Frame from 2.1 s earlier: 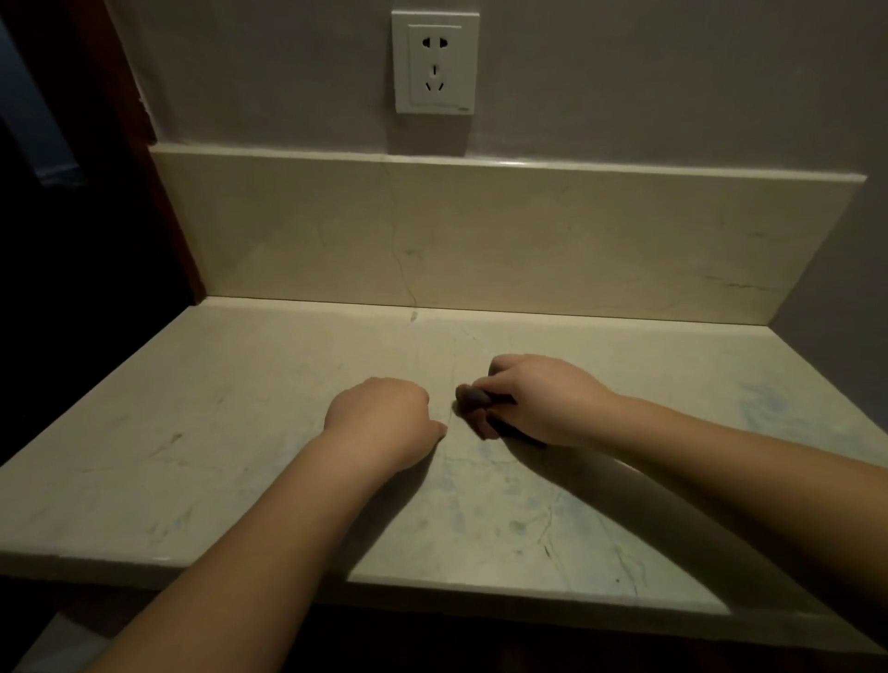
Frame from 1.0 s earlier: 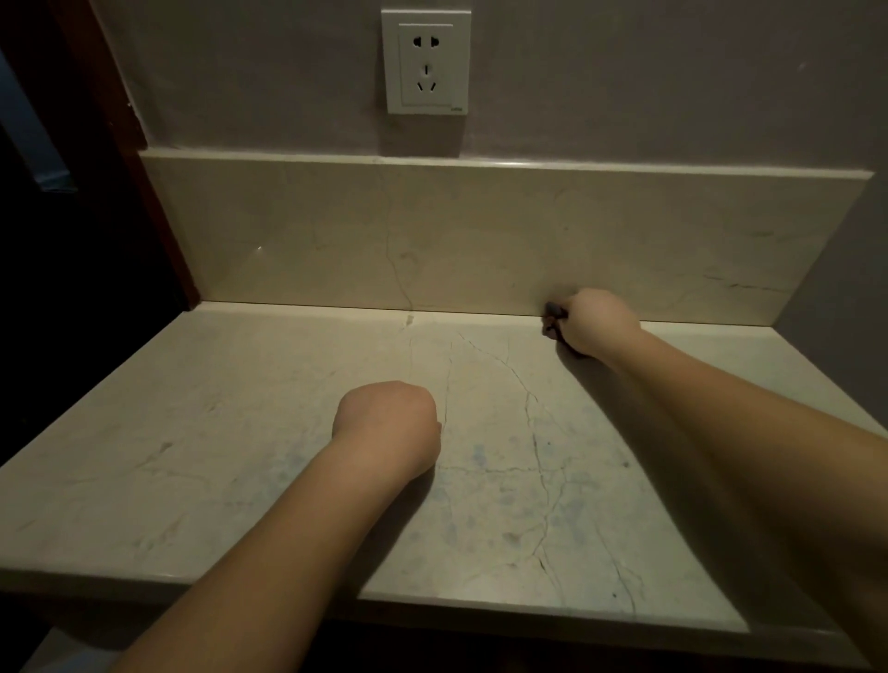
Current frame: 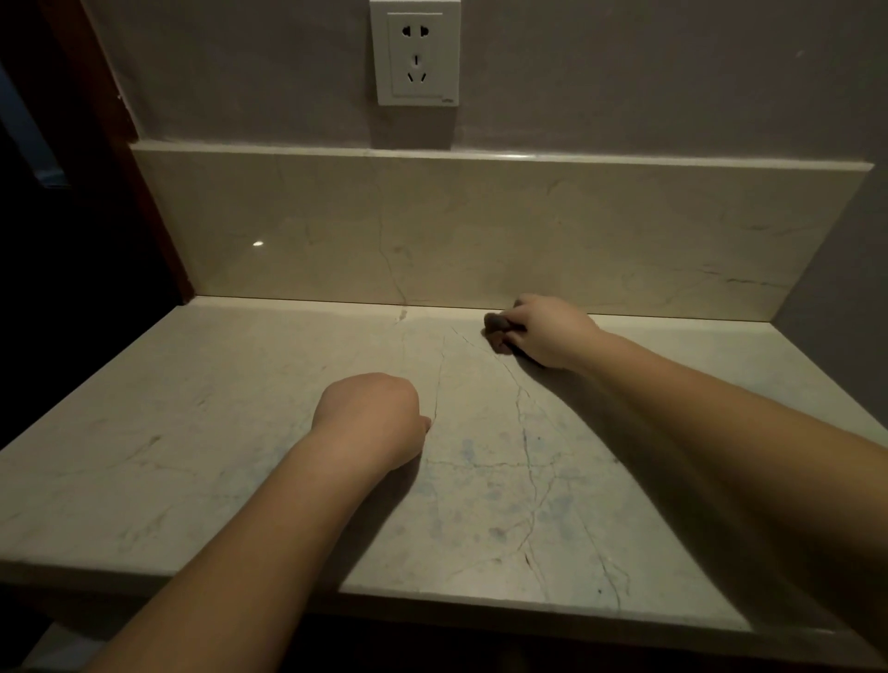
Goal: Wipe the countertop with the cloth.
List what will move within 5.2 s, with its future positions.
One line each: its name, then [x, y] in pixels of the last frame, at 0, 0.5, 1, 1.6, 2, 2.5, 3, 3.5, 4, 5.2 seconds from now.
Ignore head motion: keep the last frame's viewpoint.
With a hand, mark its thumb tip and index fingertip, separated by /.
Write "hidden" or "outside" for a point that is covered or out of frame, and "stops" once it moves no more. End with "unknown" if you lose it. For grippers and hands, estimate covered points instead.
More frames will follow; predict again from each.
dark brown cloth: [498, 330] [506, 333] [514, 429] [544, 463] [550, 457] [541, 440] [578, 577] [514, 565] [570, 445] [550, 370]
left hand: [424, 407]/[396, 423] [423, 404]/[400, 419] [422, 404]/[399, 420] [420, 403]/[399, 412] [414, 403]/[397, 410] [410, 411]/[391, 413] [411, 408]/[394, 404] [414, 410]/[389, 414] [438, 413]/[428, 410] [528, 440]/[480, 425]
right hand: [502, 326]/[499, 329] [508, 329]/[507, 326] [516, 420]/[490, 407] [548, 454]/[516, 435] [551, 451]/[529, 434] [547, 436]/[532, 430] [581, 578]/[545, 546] [521, 563]/[494, 536] [574, 441]/[549, 419] [558, 367]/[542, 360]

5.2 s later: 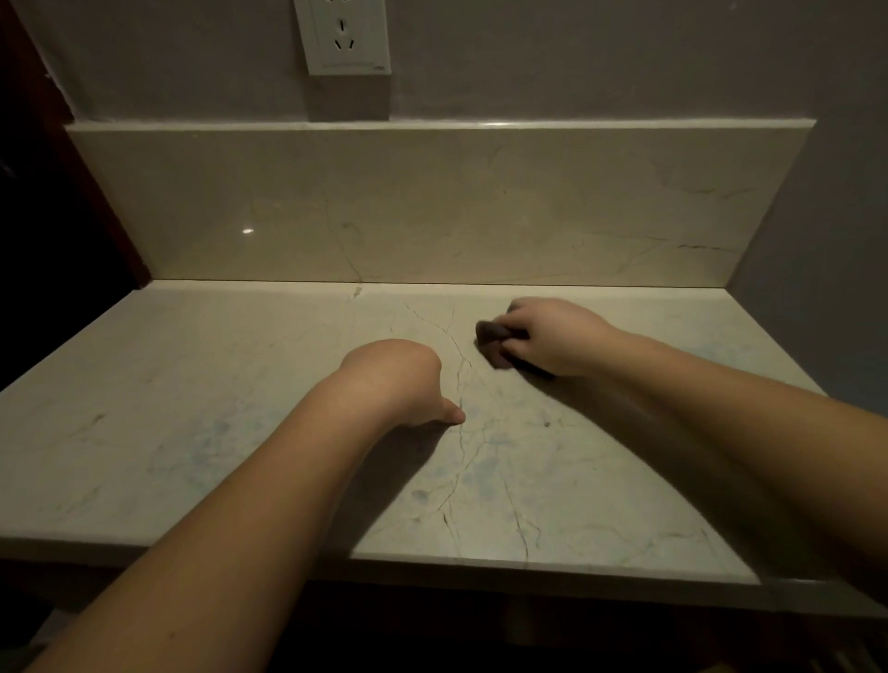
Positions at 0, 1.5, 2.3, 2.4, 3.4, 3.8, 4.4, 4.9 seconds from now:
dark brown cloth: [494, 340] [539, 286] [521, 308] [521, 335] [533, 373] [568, 504] [589, 531] [583, 547]
left hand: [464, 407]/[422, 395] [466, 408]/[423, 397] [465, 406]/[416, 401] [464, 407]/[416, 404] [462, 407]/[425, 382] [459, 417]/[442, 389] [467, 465]/[438, 481] [459, 467]/[436, 474]
right hand: [500, 337]/[487, 331] [550, 285]/[547, 289] [531, 312]/[525, 315] [533, 334]/[520, 336] [540, 372]/[523, 371] [571, 500]/[534, 486] [591, 533]/[557, 519] [585, 546]/[549, 523]

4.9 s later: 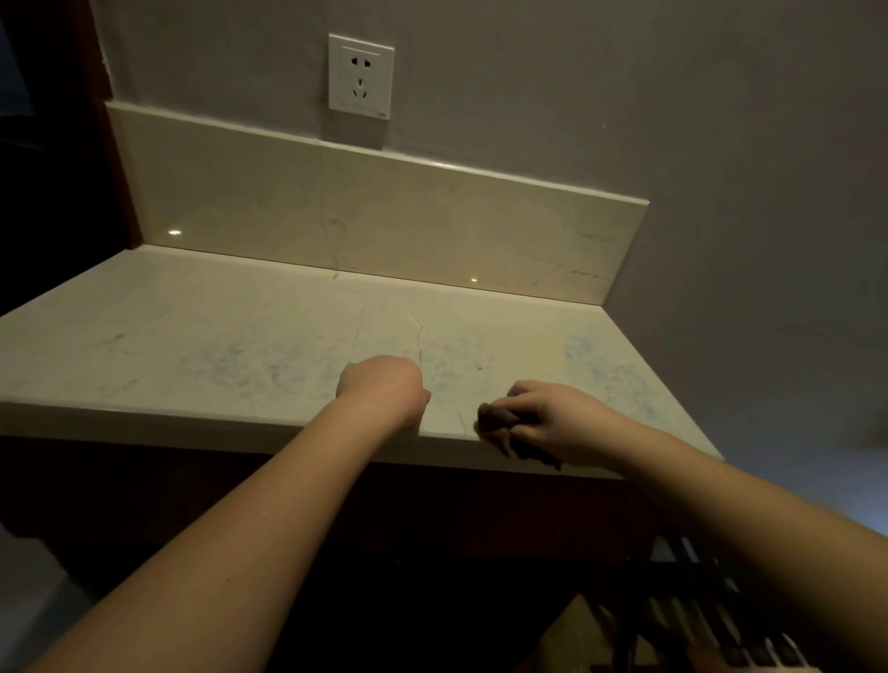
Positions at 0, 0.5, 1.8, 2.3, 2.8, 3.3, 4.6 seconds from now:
dark brown cloth: [499, 426] [495, 421] [524, 391] [494, 330] [486, 301] [504, 318] [529, 320]
left hand: [421, 386]/[401, 396] [422, 385]/[403, 398] [468, 346]/[448, 346] [473, 342]/[446, 350] [471, 339]/[452, 344] [471, 339]/[453, 344] [475, 342]/[444, 349]
right hand: [501, 422]/[480, 416] [497, 418]/[480, 417] [526, 387]/[504, 379] [500, 328]/[490, 331] [495, 300]/[490, 306] [509, 314]/[502, 321] [535, 318]/[529, 322]

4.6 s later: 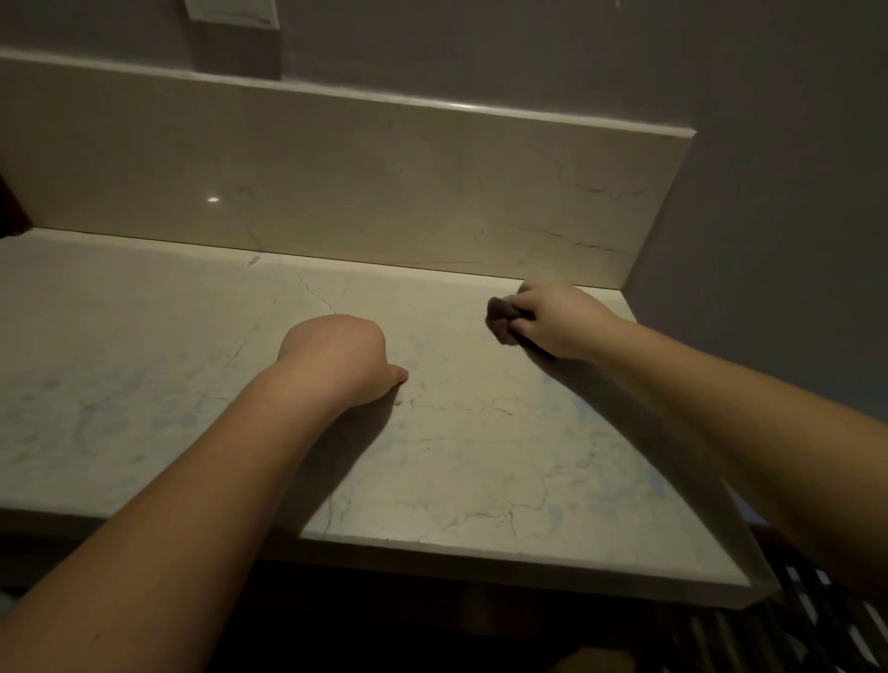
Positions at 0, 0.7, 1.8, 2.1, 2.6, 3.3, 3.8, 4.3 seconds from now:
dark brown cloth: [504, 318] [492, 334] [486, 430] [468, 372] [459, 437] [421, 453] [492, 461] [523, 432]
right hand: [510, 316]/[505, 319] [496, 329]/[481, 325] [493, 425]/[461, 409] [473, 367]/[460, 360] [462, 433]/[437, 412] [427, 453]/[405, 427] [503, 462]/[479, 452] [525, 428]/[502, 411]

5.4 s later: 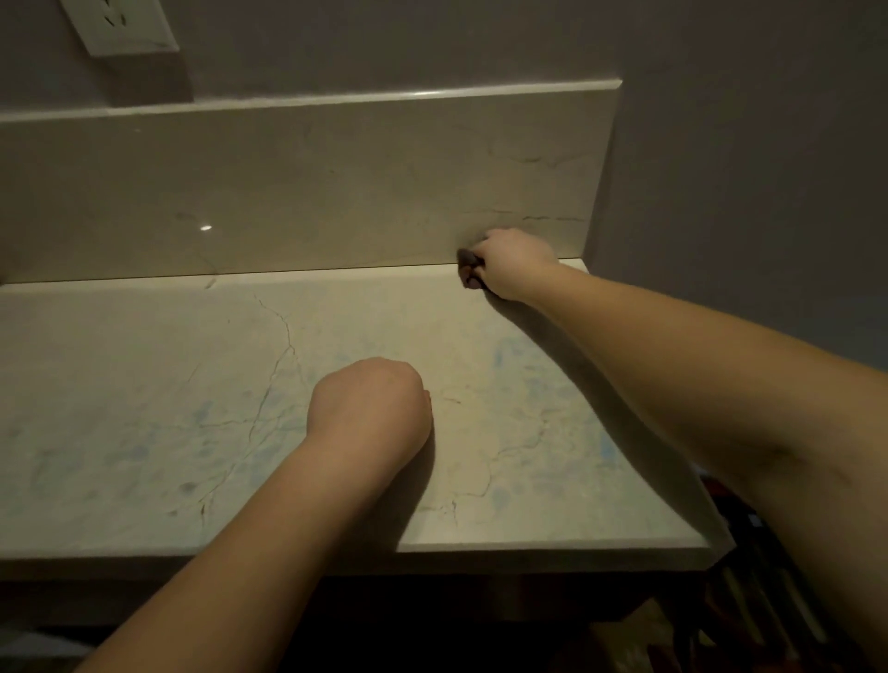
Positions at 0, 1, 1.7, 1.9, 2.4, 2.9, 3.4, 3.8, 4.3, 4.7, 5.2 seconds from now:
dark brown cloth: [470, 266] [500, 287] [497, 358] [514, 408] [494, 423] [505, 506] [532, 515] [529, 478] [594, 442] [603, 430] [608, 349]
left hand: [412, 379]/[397, 402] [403, 383]/[398, 405] [416, 372]/[396, 400] [413, 375]/[391, 399] [415, 411]/[402, 416] [412, 427]/[413, 425] [415, 428]/[410, 431] [414, 429]/[411, 435] [416, 422]/[416, 421] [447, 414]/[438, 412] [504, 390]/[476, 388]
right hand: [477, 265]/[478, 268] [508, 286]/[498, 283] [500, 354]/[476, 343] [517, 400]/[488, 392] [494, 418]/[466, 410] [510, 509]/[477, 482] [543, 518]/[505, 485] [537, 481]/[514, 466] [602, 444]/[573, 426] [608, 427]/[573, 409] [613, 345]/[592, 340]

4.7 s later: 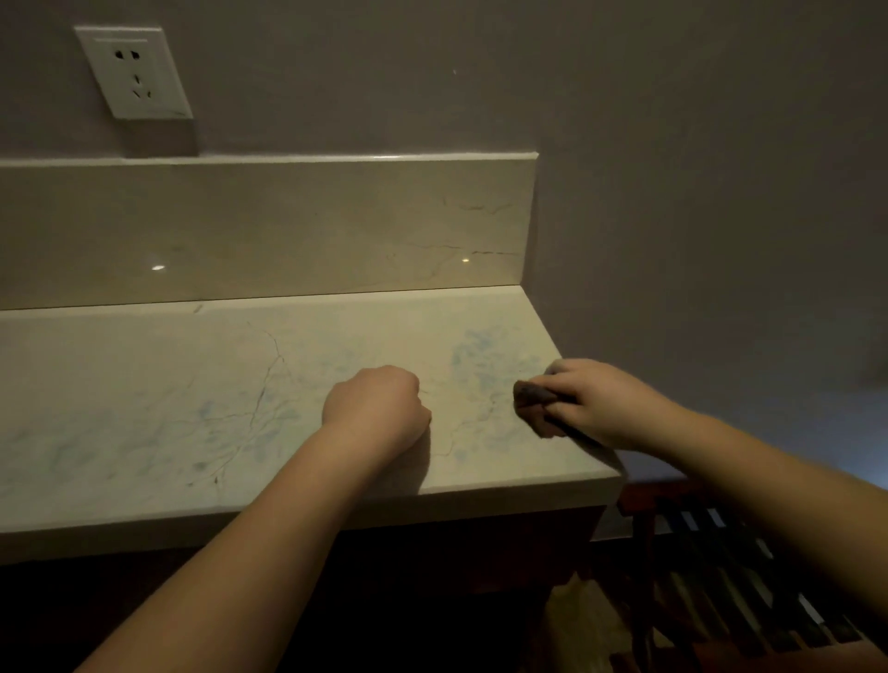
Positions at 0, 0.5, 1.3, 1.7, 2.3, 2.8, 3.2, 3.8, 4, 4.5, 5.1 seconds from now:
dark brown cloth: [536, 404] [540, 350] [492, 286] [491, 338] [501, 361] [500, 336] [518, 384] [504, 397] [520, 450] [606, 472] [516, 534]
left hand: [417, 399]/[409, 400] [461, 381]/[439, 383] [462, 380]/[436, 391] [464, 380]/[435, 389] [464, 383]/[435, 391] [465, 383]/[439, 386] [463, 379]/[444, 378] [441, 412]/[427, 405] [444, 430]/[433, 424] [441, 476]/[436, 461] [547, 567]/[540, 520]
right hand: [538, 401]/[514, 390] [543, 345]/[528, 344] [497, 283]/[494, 285] [498, 332]/[479, 329] [507, 356]/[483, 350] [501, 334]/[485, 319] [522, 381]/[500, 373] [512, 392]/[491, 384] [533, 448]/[508, 438] [602, 458]/[578, 419] [541, 513]/[517, 522]

